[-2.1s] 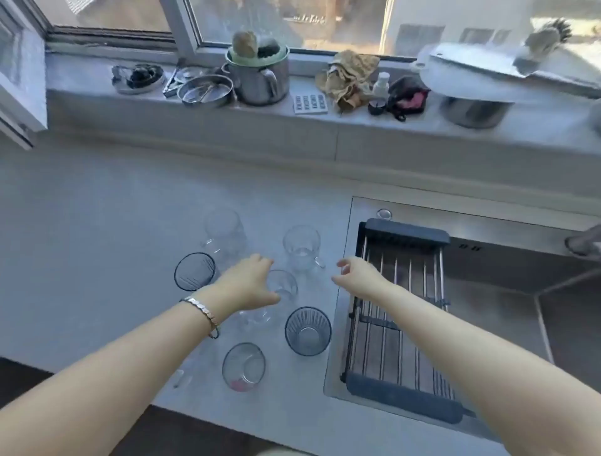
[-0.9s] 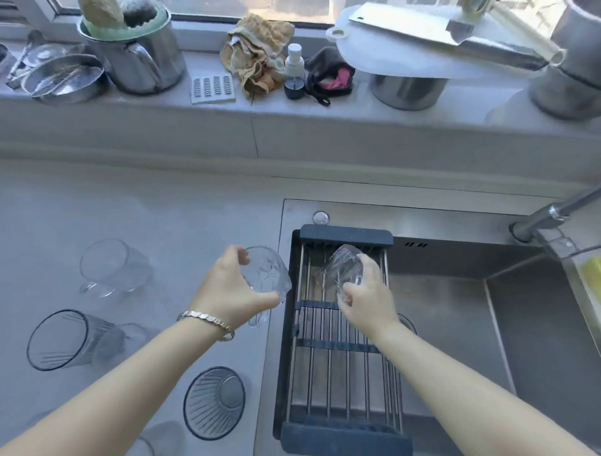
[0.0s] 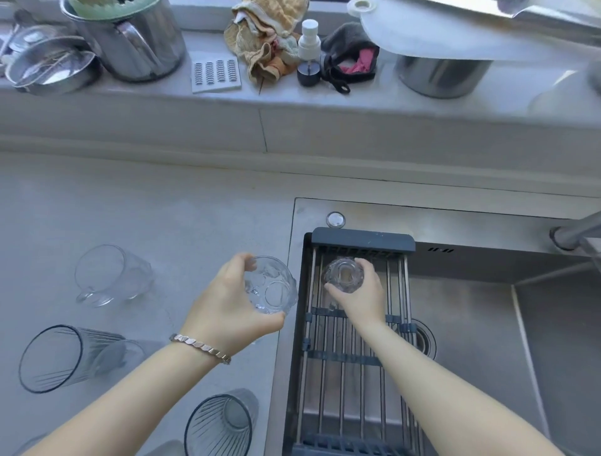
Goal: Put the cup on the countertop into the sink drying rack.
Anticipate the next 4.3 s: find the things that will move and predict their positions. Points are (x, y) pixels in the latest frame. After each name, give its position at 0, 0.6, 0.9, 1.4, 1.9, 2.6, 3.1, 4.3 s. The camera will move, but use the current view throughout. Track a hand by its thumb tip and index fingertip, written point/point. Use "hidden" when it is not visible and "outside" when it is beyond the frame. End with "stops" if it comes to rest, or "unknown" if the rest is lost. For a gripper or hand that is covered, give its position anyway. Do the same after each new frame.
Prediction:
small faceted glass mug: (344, 276) (336, 266) stops
small faceted glass mug: (269, 285) (351, 298) (400, 310) (384, 271) stops
ribbed smoky glass tumbler: (222, 425) (222, 425) (222, 425) (222, 425) (222, 425) (303, 403) (391, 364) (392, 315)
clear glass with red print: outside outside outside outside outside (171, 447) (232, 363) (343, 350)
left hand: (286, 313)/(260, 255) (354, 315)/(328, 269) (361, 309)/(341, 271) (282, 308)/(286, 308) (195, 336)/(206, 330) outside/(152, 452) (234, 390)/(205, 359) (282, 373)/(265, 333)
right hand: (328, 283)/(350, 258) (379, 281)/(347, 285) (394, 320)/(399, 290) (373, 253)/(406, 261) (255, 437)/(257, 352) (296, 405)/(328, 344) (376, 352)/(375, 364) (337, 368)/(341, 326)

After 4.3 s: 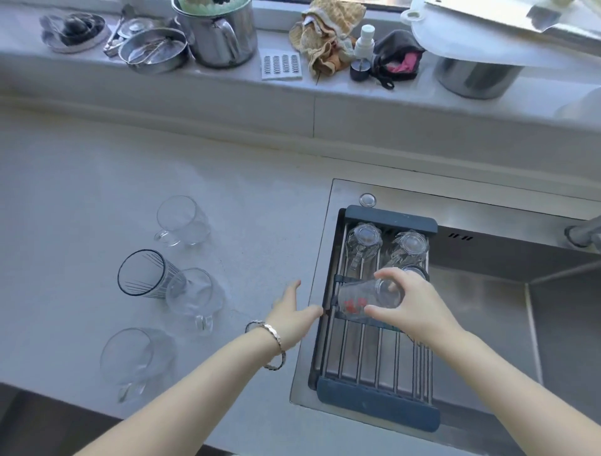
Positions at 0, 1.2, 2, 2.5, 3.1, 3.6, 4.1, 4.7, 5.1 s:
clear glass with red print: (368, 298) (375, 285) stops
clear round glass mug: (195, 294) (200, 294) (404, 347) (392, 331) (406, 321) stops
wide clear glass mug: (137, 357) (141, 349) (295, 315) (300, 319) (310, 323) (384, 343) (355, 326) hidden hidden
left hand: (319, 305)/(304, 279) (154, 366)/(137, 329) (299, 334)/(289, 280) (307, 336)/(299, 281) (319, 343)/(311, 284) (346, 370)/(351, 319) (288, 346)/(295, 344) (171, 285)/(125, 261) (158, 284)/(116, 260)
right hand: (365, 305)/(370, 276) (188, 319)/(200, 266) (420, 339)/(398, 340) (403, 332)/(375, 330) (398, 335)/(370, 341) (375, 341)/(396, 306) (360, 342)/(348, 307) (304, 312)/(300, 294) (189, 259)/(219, 215)

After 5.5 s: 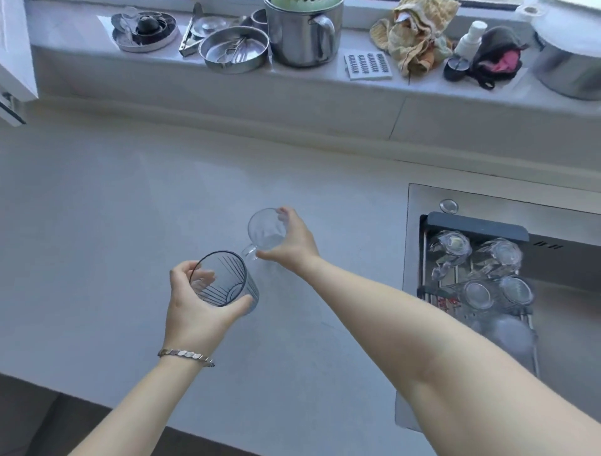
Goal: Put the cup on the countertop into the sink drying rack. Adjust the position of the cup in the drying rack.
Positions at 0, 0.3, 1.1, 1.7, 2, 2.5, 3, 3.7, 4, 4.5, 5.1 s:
small faceted glass mug: (499, 258) (499, 258) (499, 258) (499, 258) (499, 258) (499, 258) (499, 258) (499, 258) (497, 255) (486, 255) (493, 255)
clear glass mug with scalloped base: (269, 230) (383, 321) (547, 413) (499, 389) (511, 389) (514, 393) stops
ribbed smoky glass tumbler: (224, 282) (280, 287) (489, 426) (441, 410) (460, 419) (473, 387) (466, 383) (455, 379) stops
left hand: (253, 297)/(207, 263) (308, 306)/(266, 260) (539, 448)/(484, 366) (484, 407)/(433, 359) (512, 425)/(465, 403) (489, 412)/(464, 357) (485, 400)/(463, 359) (479, 271)/(469, 246) (461, 260)/(452, 235) (464, 257)/(447, 232) (464, 259)/(446, 233)
right hand: (257, 250)/(276, 210) (369, 330)/(394, 292) (549, 420)/(556, 393) (495, 388)/(528, 363) (522, 382)/(536, 373) (549, 404)/(549, 392) (554, 398)/(549, 381) (558, 291)/(554, 272) (492, 263)/(513, 242) (490, 263)/(491, 232) (495, 262)/(503, 235)

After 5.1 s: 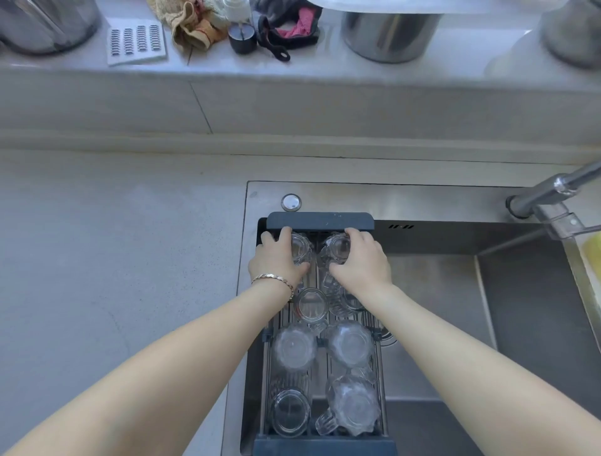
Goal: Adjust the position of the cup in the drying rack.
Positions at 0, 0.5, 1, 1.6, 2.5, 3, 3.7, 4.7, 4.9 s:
ribbed smoky glass tumbler: (348, 299) (348, 299) (348, 299) (350, 294) (339, 290) (345, 291) stops
clear glass with red print: (311, 307) (311, 307) (311, 307) (313, 305) (293, 289) (301, 294) stops
clear round glass mug: (349, 344) (349, 344) (349, 344) (349, 344) (349, 344) (349, 344) (349, 344) (356, 346) (365, 347)
wide clear glass mug: (295, 347) (295, 347) (295, 347) (295, 347) (295, 347) (295, 347) (295, 347) (315, 353) (318, 350)
left hand: (305, 262)/(287, 234) (296, 264)/(298, 222) (298, 265)/(303, 225) (325, 322)/(308, 288) (300, 307)/(294, 267) (311, 309)/(303, 270) (292, 312)/(287, 292) (314, 376)/(313, 333) (328, 374)/(310, 333)
right hand: (334, 260)/(345, 227) (330, 257)/(351, 228) (325, 257)/(350, 229) (345, 311)/(343, 267) (322, 295)/(350, 268) (330, 297)/(357, 265) (361, 314)/(386, 285) (355, 371)/(356, 313) (359, 371)/(368, 317)

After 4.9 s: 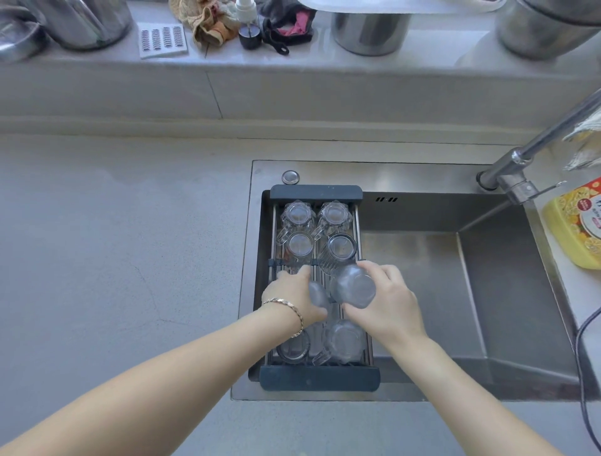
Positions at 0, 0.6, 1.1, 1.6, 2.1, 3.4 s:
clear round glass mug: (352, 286) (360, 284) (343, 289) (335, 293) (338, 290) (341, 293)
wide clear glass mug: (314, 296) (294, 294) (303, 286) (300, 285) (301, 285) (299, 289)
clear glass mug with scalloped base: (345, 342) (345, 342) (345, 342) (345, 342) (345, 342) (336, 334)
ribbed smoky glass tumbler: (294, 345) (294, 345) (294, 345) (294, 345) (294, 345) (291, 330)
left hand: (321, 310)/(306, 281) (323, 289)/(291, 276) (315, 302)/(294, 268) (299, 302)/(288, 270) (303, 301)/(292, 265) (295, 346)/(287, 307)
right hand: (346, 302)/(354, 262) (339, 286)/(370, 267) (321, 289)/(359, 283) (326, 306)/(344, 269) (332, 300)/(350, 267) (328, 347)/(339, 310)

